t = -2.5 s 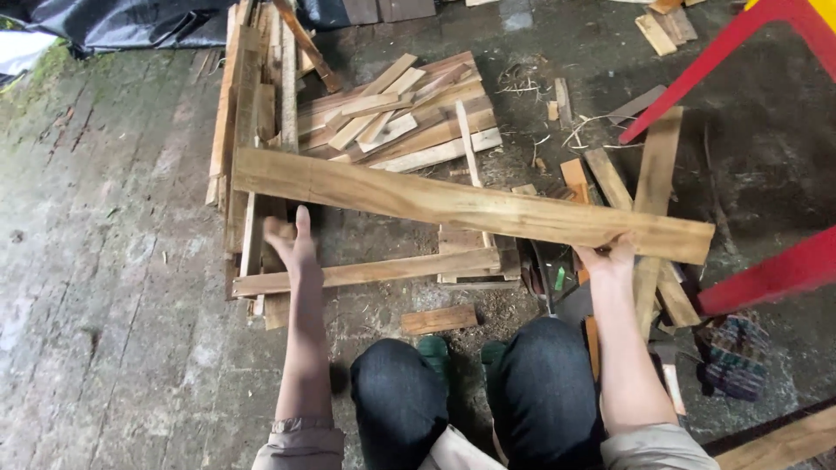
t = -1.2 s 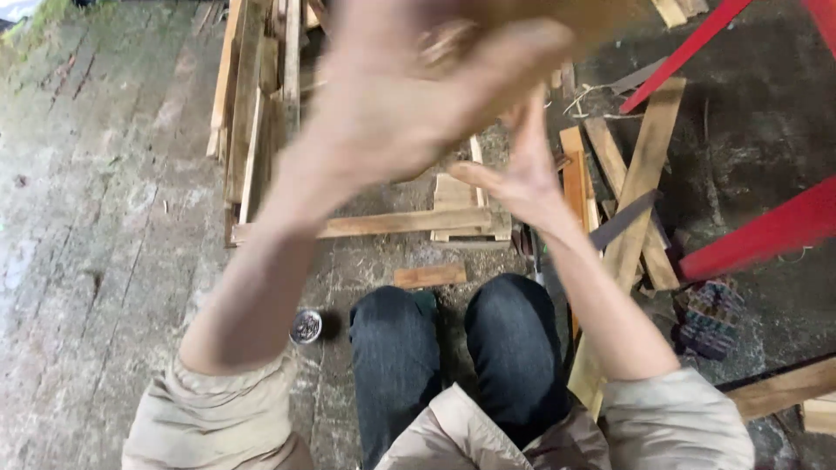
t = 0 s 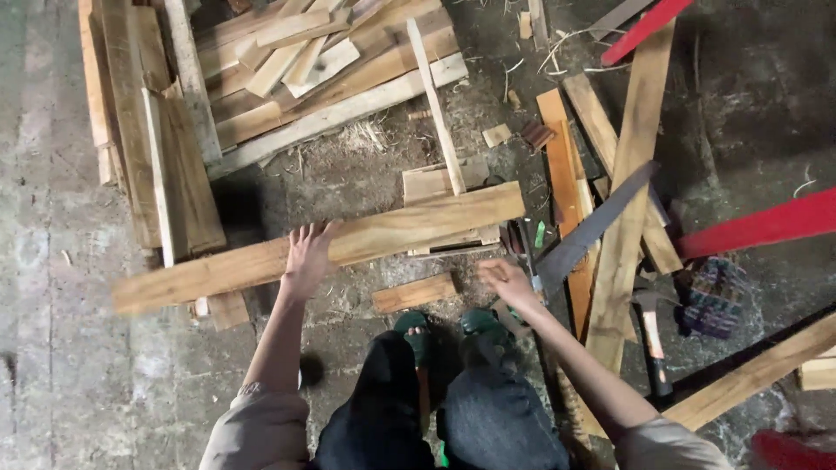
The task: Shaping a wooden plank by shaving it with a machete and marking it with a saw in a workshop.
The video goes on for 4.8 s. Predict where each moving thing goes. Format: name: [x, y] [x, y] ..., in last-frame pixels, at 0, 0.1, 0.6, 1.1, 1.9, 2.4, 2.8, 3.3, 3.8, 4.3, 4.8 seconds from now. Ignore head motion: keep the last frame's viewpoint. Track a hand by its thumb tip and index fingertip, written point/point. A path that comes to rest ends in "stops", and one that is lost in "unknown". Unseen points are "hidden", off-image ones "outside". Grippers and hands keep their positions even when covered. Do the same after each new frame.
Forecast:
long wide wooden plank: [324, 247] [325, 248] [352, 251] [364, 251] [359, 256] [357, 257] [357, 258] [356, 257] [361, 261] stops
hand saw with green string on handle: [575, 244] [575, 244] [575, 244] [575, 244] [575, 244] [575, 244] [569, 253] [565, 250] [648, 232] [581, 201] [491, 177]
hooked machete with long wrapped handle: [549, 333] [549, 333] [549, 333] [543, 299] [572, 305] [652, 285] stops
left hand: [334, 270]/[337, 226] [331, 272]/[335, 228] [354, 274]/[354, 231] [383, 269]/[380, 214] [407, 262]/[403, 219] [403, 266]/[403, 225] [402, 264]/[401, 224] [401, 266]/[399, 226] [410, 262]/[397, 225] [592, 320]/[545, 248] [510, 216]/[491, 231]
right hand: [478, 274]/[478, 265] [495, 268]/[495, 258] [494, 261]/[494, 254] [539, 298]/[541, 299] [559, 339]/[564, 334] [628, 316]/[645, 311] [523, 330]/[532, 339] [526, 311]/[527, 322] [607, 256]/[594, 263] [589, 319]/[587, 292] [528, 305]/[547, 268]

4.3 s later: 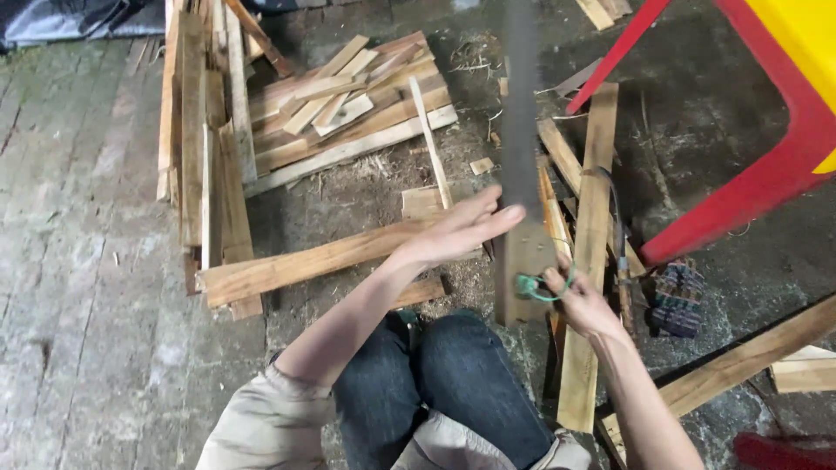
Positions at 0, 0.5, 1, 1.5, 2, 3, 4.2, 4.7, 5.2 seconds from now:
long wide wooden plank: [363, 247] [363, 247] [363, 247] [365, 243] [368, 227] [368, 241] stops
hand saw with green string on handle: [521, 150] [464, 138] [477, 137] [481, 227] [502, 222] [492, 219] [483, 220] [482, 225] [491, 248]
left hand: [513, 205]/[499, 189] [478, 174]/[466, 191] [502, 157]/[488, 172] [439, 249]/[437, 212] [417, 216]/[432, 194] [415, 238]/[427, 210] [429, 246]/[431, 201] [455, 234]/[447, 197] [442, 236]/[448, 203]
right hand: [545, 268]/[548, 255] [492, 245]/[505, 214] [486, 239]/[490, 233] [485, 289]/[487, 295] [501, 288]/[500, 284] [495, 292]/[499, 290] [491, 292]/[497, 291] [495, 302]/[499, 296] [506, 322]/[507, 335]

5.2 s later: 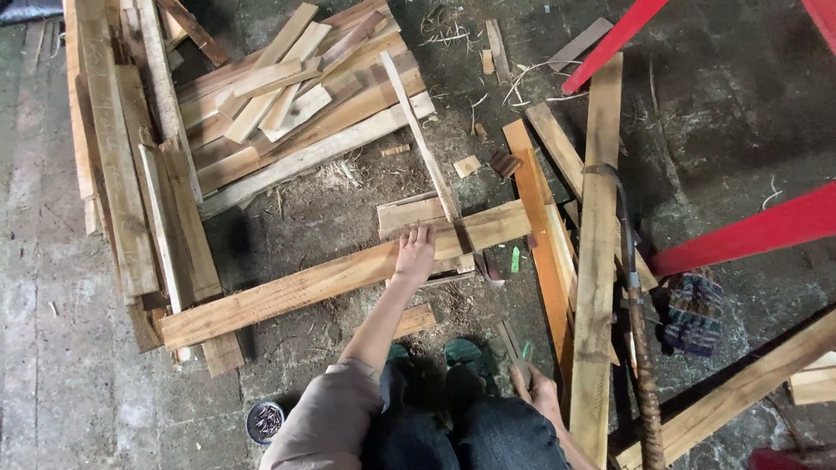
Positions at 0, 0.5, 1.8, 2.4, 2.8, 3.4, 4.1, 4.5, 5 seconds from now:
hand saw with green string on handle: [490, 290] [469, 239] [472, 252] [473, 256] [491, 296] [484, 254] [490, 296] [460, 231] [461, 230]
left hand: [430, 263]/[433, 224] [436, 269]/[433, 230] [434, 266]/[433, 229] [441, 272]/[435, 231] [439, 266]/[435, 223] [447, 268]/[435, 224] [432, 264]/[435, 224] [440, 273]/[433, 233] [441, 273]/[434, 230]
right hand: [511, 369]/[513, 381] [486, 317]/[496, 342] [490, 330]/[501, 358] [487, 334]/[501, 359] [513, 372]/[523, 397] [506, 330]/[506, 336] [518, 377]/[521, 393] [482, 307]/[493, 336] [484, 304]/[497, 335]

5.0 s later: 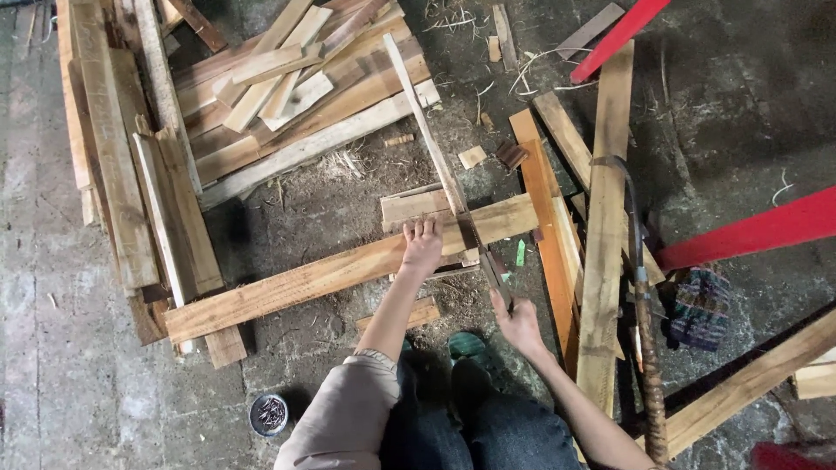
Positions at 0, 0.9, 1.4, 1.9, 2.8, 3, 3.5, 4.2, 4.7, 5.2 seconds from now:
hand saw with green string on handle: [468, 222] [487, 266] [470, 232] [467, 227] [498, 289] [488, 266] [496, 285] [487, 264] [502, 294] [493, 285]
left hand: [446, 265]/[439, 221] [450, 259]/[440, 214] [445, 267]/[440, 222] [445, 266]/[440, 222] [449, 261]/[441, 213] [444, 260]/[442, 214] [442, 264]/[439, 223] [441, 259]/[441, 215] [439, 256]/[442, 215] [431, 252]/[441, 216]
right hand: [490, 296]/[503, 328] [513, 343]/[514, 363] [489, 310]/[507, 343] [489, 301]/[503, 337] [525, 369]/[530, 387] [512, 337]/[519, 365] [517, 365]/[532, 389] [512, 340]/[519, 369] [524, 370]/[540, 396] [516, 362]/[533, 386]

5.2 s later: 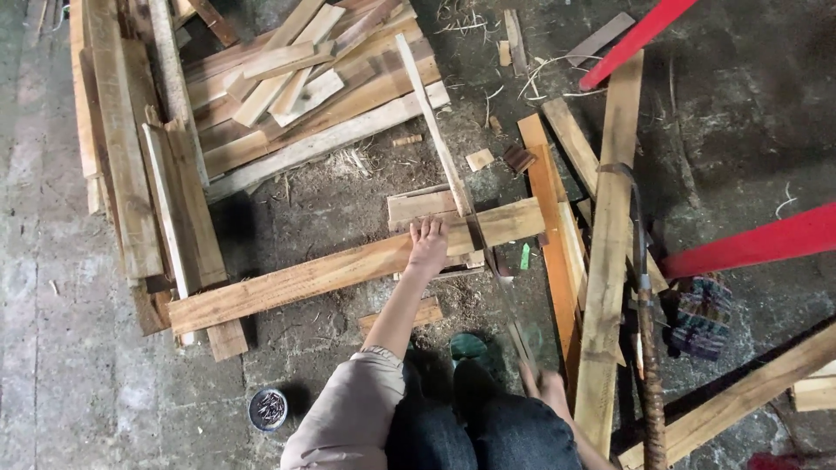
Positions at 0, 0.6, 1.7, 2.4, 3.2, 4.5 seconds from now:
hand saw with green string on handle: [498, 285] [496, 275] [477, 227] [496, 271] [501, 287] [484, 240]
left hand: [437, 250]/[448, 215] [450, 260]/[449, 213] [453, 265]/[449, 218] [454, 258]/[449, 213] [451, 256]/[447, 214] [457, 260]/[448, 216]
right hand: [519, 362]/[536, 386] [516, 351]/[531, 379] [498, 305]/[513, 340] [516, 346]/[525, 369] [518, 354]/[528, 378] [507, 310]/[512, 334]

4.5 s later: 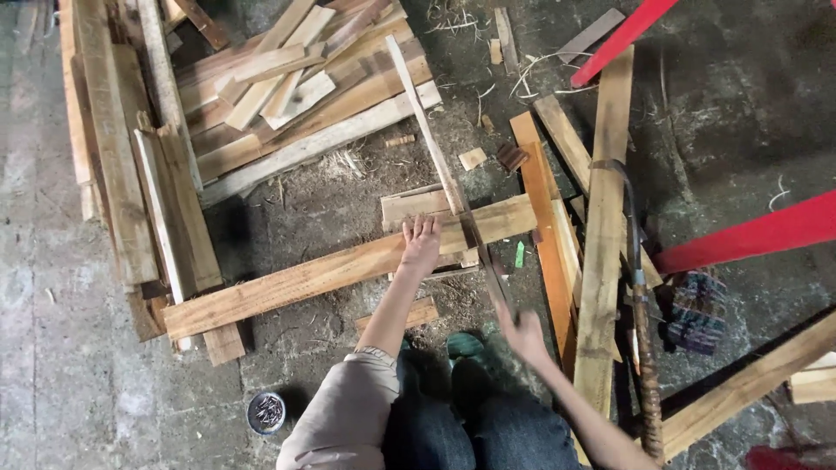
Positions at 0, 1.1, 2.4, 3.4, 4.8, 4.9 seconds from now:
hand saw with green string on handle: [475, 238] [493, 274] [502, 258] [491, 257] stops
left hand: [450, 258]/[440, 214] [435, 252]/[439, 214] [386, 293]/[383, 262] [431, 368]/[431, 341] [361, 358]/[357, 328] [364, 360]/[360, 331]
right hand: [500, 306]/[506, 330] [515, 349]/[531, 374] [533, 360]/[538, 374] [531, 347]/[529, 365] [527, 331]/[533, 354] [527, 332]/[532, 354]

